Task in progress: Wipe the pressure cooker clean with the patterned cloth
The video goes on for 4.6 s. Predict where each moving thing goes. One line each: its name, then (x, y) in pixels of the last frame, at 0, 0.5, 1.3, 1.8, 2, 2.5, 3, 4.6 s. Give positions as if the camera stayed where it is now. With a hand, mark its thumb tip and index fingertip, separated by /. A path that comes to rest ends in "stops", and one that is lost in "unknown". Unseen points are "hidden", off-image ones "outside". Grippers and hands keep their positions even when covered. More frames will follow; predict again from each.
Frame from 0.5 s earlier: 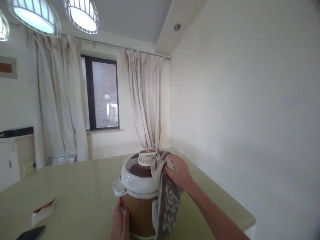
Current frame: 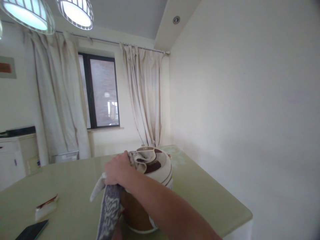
grey and white patterned cloth: (116, 187) (130, 190) (148, 194) (159, 197) (164, 199) (163, 164) (161, 158) (158, 151)
right hand: (105, 182)/(110, 173) (117, 222)/(117, 213) unknown

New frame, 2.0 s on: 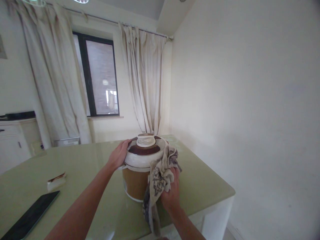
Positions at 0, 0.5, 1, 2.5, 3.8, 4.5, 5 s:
grey and white patterned cloth: (161, 176) (161, 149) (160, 144) (157, 138) hidden (160, 139) (174, 143)
right hand: (160, 181)/(164, 166) (155, 136)/(157, 136) (155, 133)/(161, 133) (155, 142)/(154, 133) unknown

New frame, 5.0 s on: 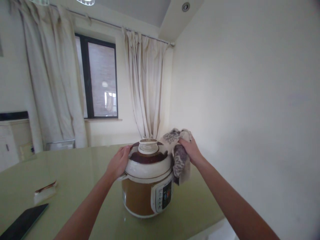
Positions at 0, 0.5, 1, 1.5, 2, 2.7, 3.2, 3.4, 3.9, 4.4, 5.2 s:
grey and white patterned cloth: (178, 150) (172, 112) (159, 161) (162, 141) (163, 140) (165, 142) (164, 162) (166, 145) (142, 162) (136, 163) (153, 147)
right hand: (177, 139)/(177, 135) (179, 106)/(182, 102) (157, 161)/(158, 142) (160, 142)/(161, 137) (161, 143)/(161, 136) (161, 142)/(160, 139) (165, 171)/(164, 156) (163, 142)/(164, 141) (143, 175)/(143, 157) (135, 177)/(134, 153) (155, 147)/(158, 139)

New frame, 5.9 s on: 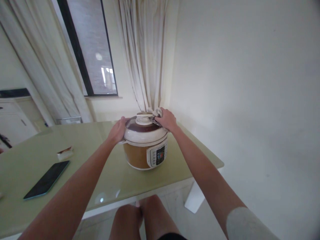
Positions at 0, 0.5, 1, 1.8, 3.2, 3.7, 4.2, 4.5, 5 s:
grey and white patterned cloth: (157, 116) (140, 130) (140, 144) hidden (167, 140) (155, 114) (125, 130) (142, 127) (129, 119)
left hand: (123, 116)/(130, 119) (124, 117)/(130, 120) (126, 120)/(130, 119) (126, 119)/(130, 119) (126, 119)/(130, 119) (124, 117)/(129, 119) (111, 119)/(124, 118) (145, 133)/(135, 114) (128, 122)/(131, 114)
right hand: (154, 118)/(158, 111) (139, 142)/(138, 131) (138, 162)/(133, 152) unknown

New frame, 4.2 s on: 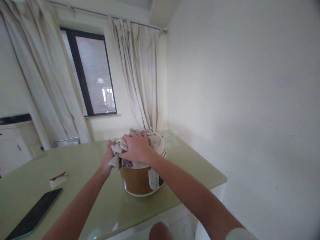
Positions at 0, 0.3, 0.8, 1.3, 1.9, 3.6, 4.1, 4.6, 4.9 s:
grey and white patterned cloth: (122, 150) (138, 146) (126, 138) (122, 139) (140, 152) (126, 143) (136, 162) (147, 182) (148, 170)
left hand: (109, 140)/(121, 138) (141, 152)/(132, 133) (126, 141)/(128, 133) (131, 136)/(129, 135) (154, 169)/(157, 160) (133, 142)/(129, 137) unknown
right hand: (117, 159)/(121, 142) (130, 130)/(125, 122) (141, 124)/(137, 131) (139, 125)/(138, 131) (137, 126)/(136, 134) (138, 127)/(136, 133) stops

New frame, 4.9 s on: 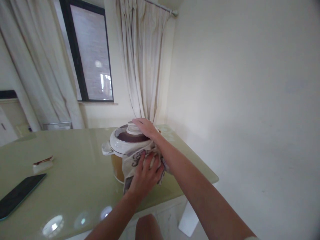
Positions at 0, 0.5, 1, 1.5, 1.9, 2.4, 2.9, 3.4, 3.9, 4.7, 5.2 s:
grey and white patterned cloth: (140, 163) (118, 147) (119, 141) (120, 135) (116, 133) (100, 80) (123, 127) (120, 122) (125, 128) (125, 138) hidden
left hand: (156, 168)/(161, 164) (124, 142)/(122, 133) unknown
right hand: (131, 119)/(130, 123) (131, 122)/(129, 126) (133, 118)/(131, 124) (138, 115)/(132, 119) (137, 115)/(133, 122) (138, 116)/(134, 121) (139, 114)/(135, 115) (137, 115)/(136, 113) (137, 114)/(134, 116) (137, 114)/(135, 120) (135, 115)/(134, 120)

